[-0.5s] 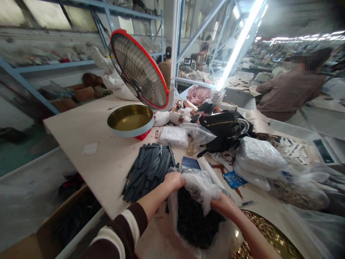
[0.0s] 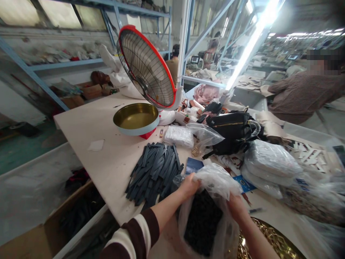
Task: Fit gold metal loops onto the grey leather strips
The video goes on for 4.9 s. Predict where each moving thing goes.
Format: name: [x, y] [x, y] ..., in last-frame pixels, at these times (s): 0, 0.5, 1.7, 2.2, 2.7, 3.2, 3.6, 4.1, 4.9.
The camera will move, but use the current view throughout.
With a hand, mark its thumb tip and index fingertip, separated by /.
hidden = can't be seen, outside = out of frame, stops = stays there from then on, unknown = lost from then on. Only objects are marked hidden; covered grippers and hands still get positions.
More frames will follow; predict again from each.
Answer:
grey leather strip: hidden hidden hidden hidden [161, 205] [173, 230] outside outside outside

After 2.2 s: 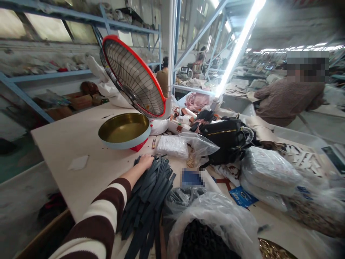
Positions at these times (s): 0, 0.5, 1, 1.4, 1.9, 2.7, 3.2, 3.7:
grey leather strip: hidden [154, 239] outside outside hidden outside outside outside
left hand: [155, 160]/[153, 158] [152, 256]/[151, 238] outside outside unknown

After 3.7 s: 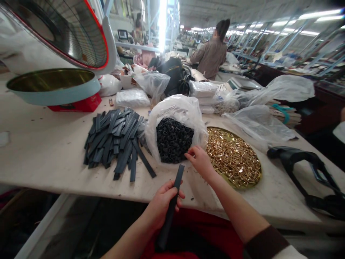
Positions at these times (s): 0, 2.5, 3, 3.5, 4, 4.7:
grey leather strip: [171, 206] [198, 196] [199, 194] [208, 192] [207, 207] [213, 210]
gold metal loop: hidden hidden hidden [221, 195] [223, 198] [216, 211]
left hand: [180, 189]/[182, 184] [208, 199]/[199, 197] [211, 195]/[203, 200] [223, 198]/[217, 199] [213, 209]/[210, 218] [220, 209]/[212, 215]
right hand: [187, 155]/[189, 157] [259, 173]/[254, 170] [245, 167]/[246, 171] [224, 197]/[219, 189] [229, 201]/[224, 195] [223, 205]/[217, 210]

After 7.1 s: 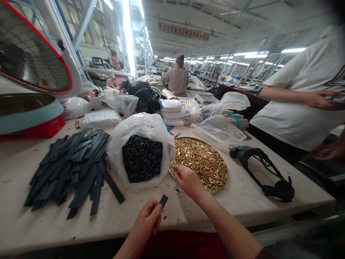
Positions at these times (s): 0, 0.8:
grey leather strip: [160, 206] [147, 200]
left hand: [163, 202]/[160, 213] [149, 199]/[149, 205]
right hand: [176, 173]/[172, 170] [157, 188]/[157, 180]

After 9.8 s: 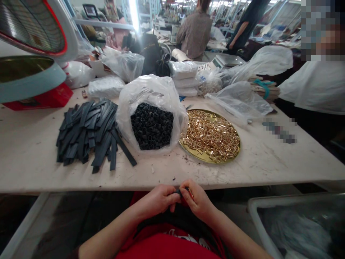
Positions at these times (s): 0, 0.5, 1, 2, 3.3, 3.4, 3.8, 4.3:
grey leather strip: [177, 192] [177, 191] [175, 181] [164, 161] stops
grey leather strip: [126, 150] [126, 150] [126, 150] [120, 158] [129, 171] [131, 173] [139, 182] [141, 189]
gold metal loop: [190, 193] [190, 192] [186, 179] hidden [177, 160] [177, 160] hidden hidden
small black loop: [180, 192] [179, 191] [177, 179] [175, 160] stops
left hand: [179, 199]/[175, 209] [179, 196]/[177, 207] [176, 182]/[174, 191] [123, 165]/[127, 167] [136, 174]/[140, 179] [138, 177]/[143, 187] [145, 170]/[152, 175] [148, 172]/[149, 172]
right hand: [182, 190]/[181, 193] [183, 190]/[178, 189] [180, 176]/[175, 171] [176, 189]/[171, 184] [150, 170]/[153, 176] [154, 165]/[159, 172] [167, 144]/[167, 145] [164, 144]/[167, 143]

